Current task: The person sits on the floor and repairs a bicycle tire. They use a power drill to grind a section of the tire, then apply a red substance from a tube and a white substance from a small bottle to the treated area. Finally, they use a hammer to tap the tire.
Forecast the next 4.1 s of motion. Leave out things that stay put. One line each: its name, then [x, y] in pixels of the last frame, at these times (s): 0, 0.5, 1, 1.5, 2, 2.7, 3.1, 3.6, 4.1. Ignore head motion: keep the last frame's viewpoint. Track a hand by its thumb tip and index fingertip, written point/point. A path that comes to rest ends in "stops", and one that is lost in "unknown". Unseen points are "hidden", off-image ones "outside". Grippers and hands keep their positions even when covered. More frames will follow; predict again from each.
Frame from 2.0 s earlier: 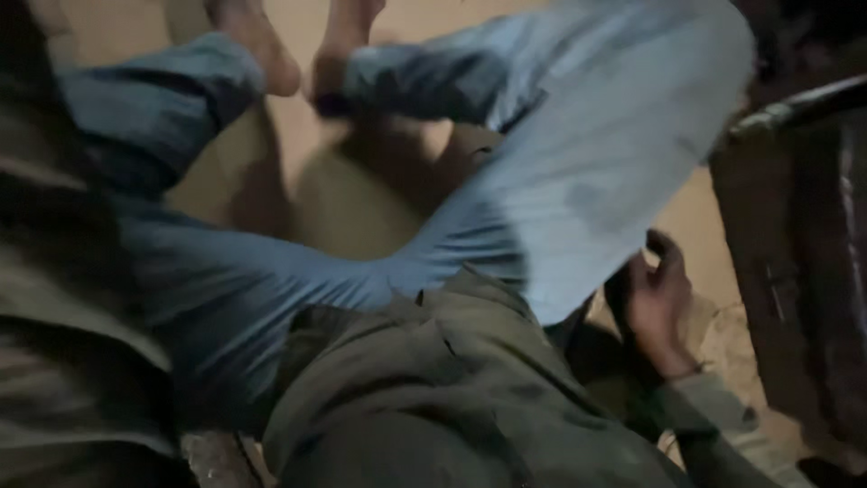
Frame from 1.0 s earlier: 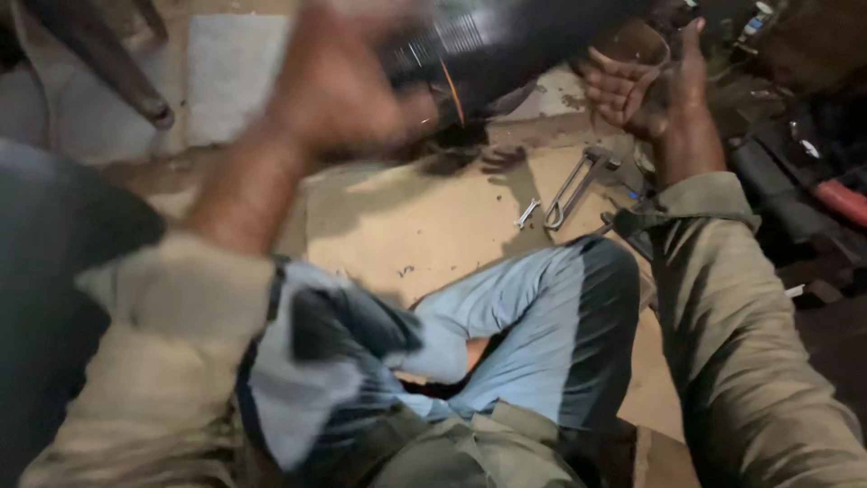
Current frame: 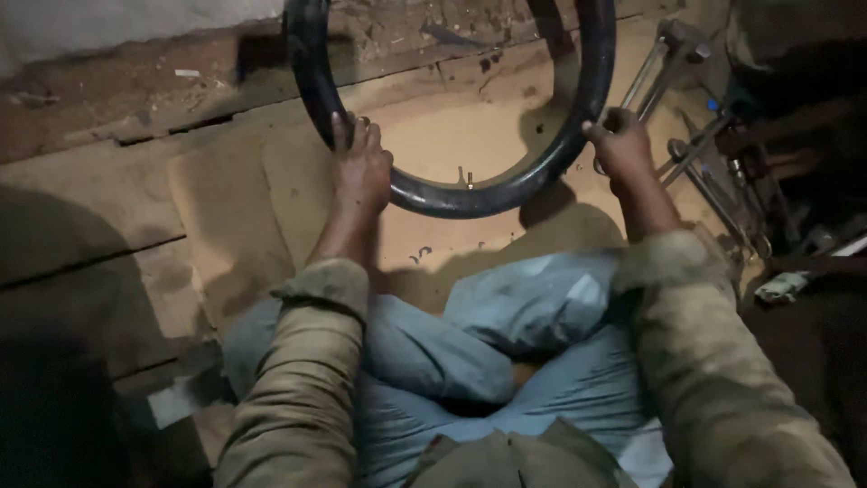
black rubber inner tube: [461, 202] [462, 202] [499, 216] [497, 223] [497, 199] [395, 188] [388, 186] stops
left hand: [385, 162]/[380, 162] [361, 147]/[361, 112] [458, 193]/[459, 183] [460, 211]/[461, 203] [467, 181]/[462, 170] [452, 179]/[456, 167] [455, 176]/[456, 166] [457, 176]/[460, 167] [458, 184]/[462, 169]
right hand: [586, 122]/[596, 116] outside outside outside outside [482, 138]/[483, 136] [468, 141]/[470, 137] [466, 156]/[469, 150] [462, 153]/[469, 163]

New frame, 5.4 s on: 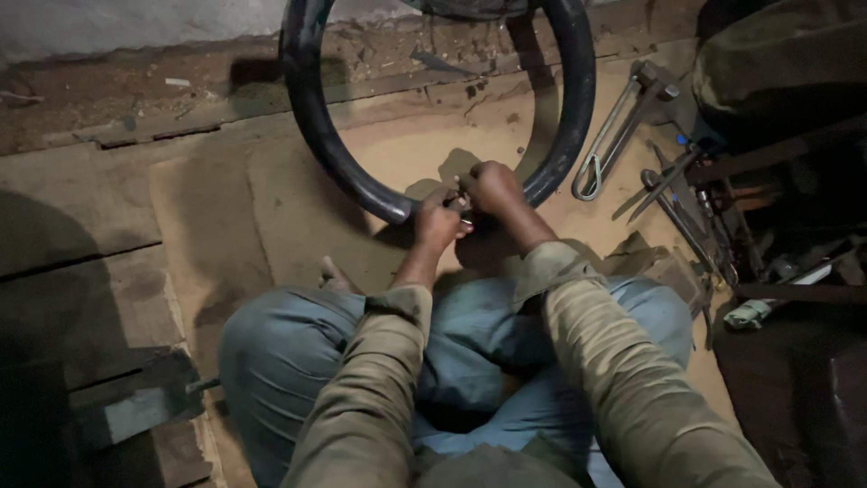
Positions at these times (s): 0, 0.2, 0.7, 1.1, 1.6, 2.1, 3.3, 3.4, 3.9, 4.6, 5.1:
small metal valve key: [462, 191] [459, 198] [457, 198] [455, 197] [454, 197] [458, 208] [458, 191] [461, 190] [459, 188] [468, 178] [538, 220]
left hand: [463, 200]/[462, 197] [458, 205]/[461, 200] [451, 203]/[454, 204] [456, 217]/[452, 203] [453, 206]/[455, 196] [459, 214]/[459, 208] [460, 198]/[459, 198] [460, 198]/[459, 198] [463, 199]/[457, 197] [459, 196]/[458, 193] [460, 168]/[455, 169]
right hand: [458, 179]/[473, 181] [459, 189]/[479, 190] [452, 189]/[468, 191] [457, 195]/[468, 197] [456, 192]/[458, 186] [463, 206]/[461, 198] [462, 184]/[470, 177] [460, 178]/[476, 175] [461, 179]/[473, 175] [474, 171]/[477, 168] [543, 228]/[543, 218]

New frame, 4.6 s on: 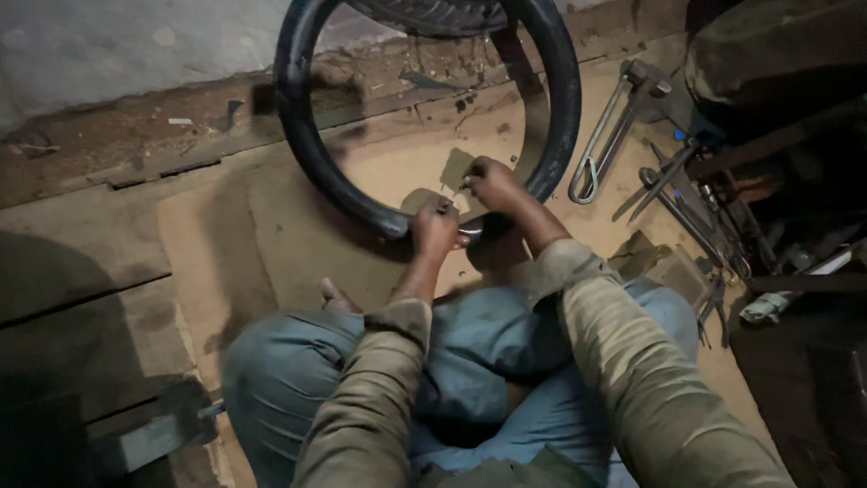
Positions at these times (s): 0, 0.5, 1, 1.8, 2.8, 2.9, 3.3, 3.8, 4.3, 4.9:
black rubber inner tube: [387, 222] [380, 223] [358, 227] [433, 203] [595, 228] [596, 222] [504, 248] [466, 223] [453, 264] [413, 254]
small metal valve key: [462, 187] [536, 222] hidden hidden hidden hidden hidden hidden hidden hidden
left hand: [454, 206]/[453, 203] [452, 178]/[448, 180] [425, 170]/[421, 171] [327, 106]/[338, 100] [603, 258]/[600, 199] [603, 261]/[588, 207] [474, 291]/[490, 289] [411, 208]/[418, 203] [538, 343]/[521, 317] [345, 193]/[356, 190]
right hand: [466, 179]/[469, 176] [542, 230]/[540, 220] [552, 204]/[550, 196] [524, 195]/[521, 174] [614, 220]/[712, 172] [602, 229]/[640, 178] [599, 218]/[603, 183] [499, 296]/[513, 264] [479, 183]/[442, 169] [456, 295]/[447, 265]

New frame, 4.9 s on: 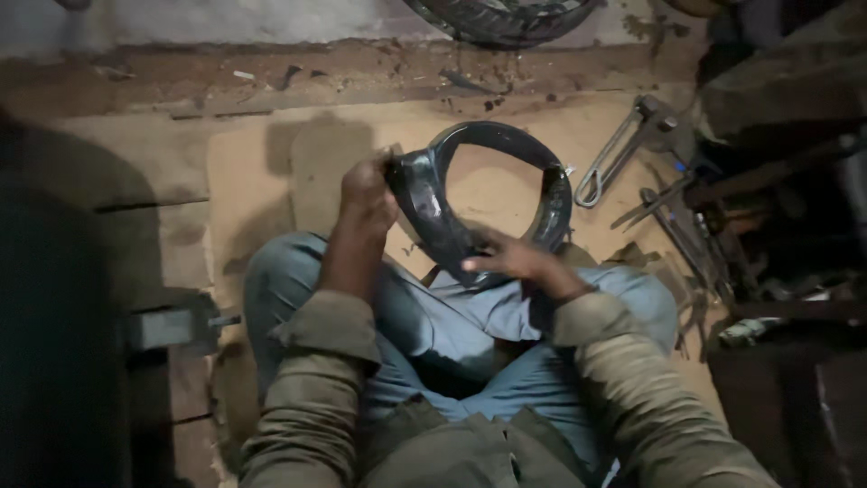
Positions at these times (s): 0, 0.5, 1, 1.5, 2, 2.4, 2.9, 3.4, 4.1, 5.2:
black rubber inner tube: [436, 217] [474, 207] [482, 213] [482, 192] [483, 199] [482, 201] [481, 198] [484, 197] [479, 205] [476, 204]
thin wooden stick: hidden hidden [485, 180] [483, 174] [485, 162] [490, 161] [518, 126] hidden hidden hidden
left hand: [386, 149]/[396, 148] [457, 173]/[433, 157] [470, 174]/[470, 168] [464, 165]/[460, 157] [466, 159]/[468, 152] [468, 162]/[469, 154] [462, 164]/[465, 155] [468, 163]/[470, 156] [459, 168]/[466, 162] [460, 171]/[467, 165]
right hand: [469, 260]/[464, 236] [483, 249]/[487, 236] [492, 261]/[486, 252] [510, 201]/[510, 191] [495, 161]/[493, 157] [496, 162]/[496, 158] [551, 142]/[566, 144] [669, 280]/[693, 256] [809, 202]/[811, 197] [804, 311]/[762, 312]

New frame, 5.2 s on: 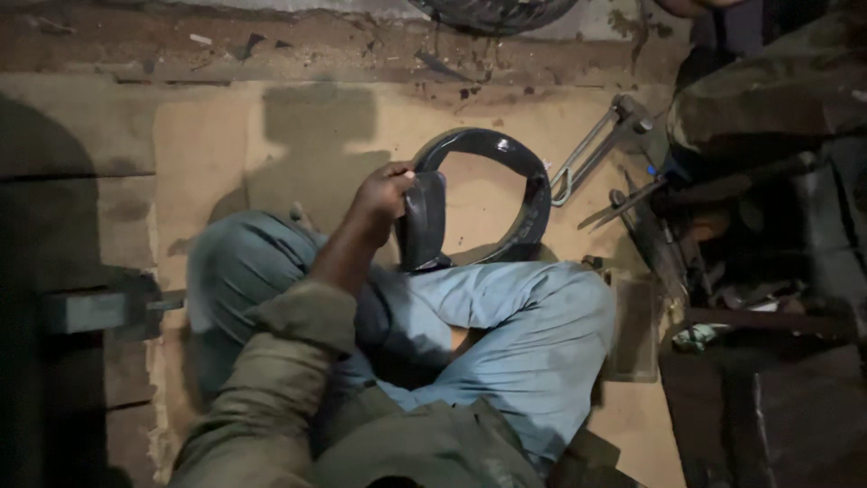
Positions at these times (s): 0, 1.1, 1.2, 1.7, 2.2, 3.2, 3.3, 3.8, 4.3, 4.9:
black rubber inner tube: [425, 214] [411, 221] stops
left hand: [411, 179]/[420, 173] [393, 186]/[401, 177] stops
right hand: [722, 350]/[687, 345] [516, 306]/[475, 326] [517, 306]/[475, 327] [516, 303]/[476, 323] [509, 302]/[471, 323] [513, 305]/[473, 329] [518, 308]/[478, 330] [518, 308]/[478, 331] [519, 306]/[479, 325] [521, 300]/[479, 320]

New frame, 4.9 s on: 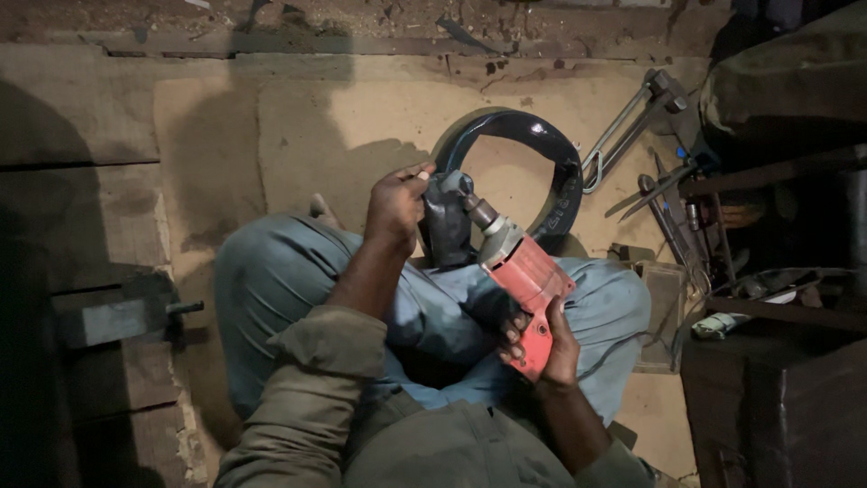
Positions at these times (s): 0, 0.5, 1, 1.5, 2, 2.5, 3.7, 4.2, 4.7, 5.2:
red power drill: [524, 271] [523, 270] [519, 273] [518, 277] [521, 281] [526, 284] [528, 273] [539, 277] [537, 284] [529, 287]
left hand: [426, 173]/[435, 166] [429, 176]/[438, 169] [429, 179]/[438, 169] [431, 176]/[440, 170] [433, 177]/[440, 171] [430, 175]/[437, 170] [432, 179]/[440, 172] [427, 181]/[430, 172] [428, 186]/[433, 179] [440, 182]/[444, 183]
right hand: [566, 300]/[522, 321] [564, 299]/[522, 320] [562, 302]/[520, 326] [561, 304]/[520, 327] [565, 304]/[523, 331] [570, 309]/[527, 336] [568, 300]/[527, 321] [582, 307]/[538, 327] [582, 317]/[536, 339] [573, 317]/[531, 344]

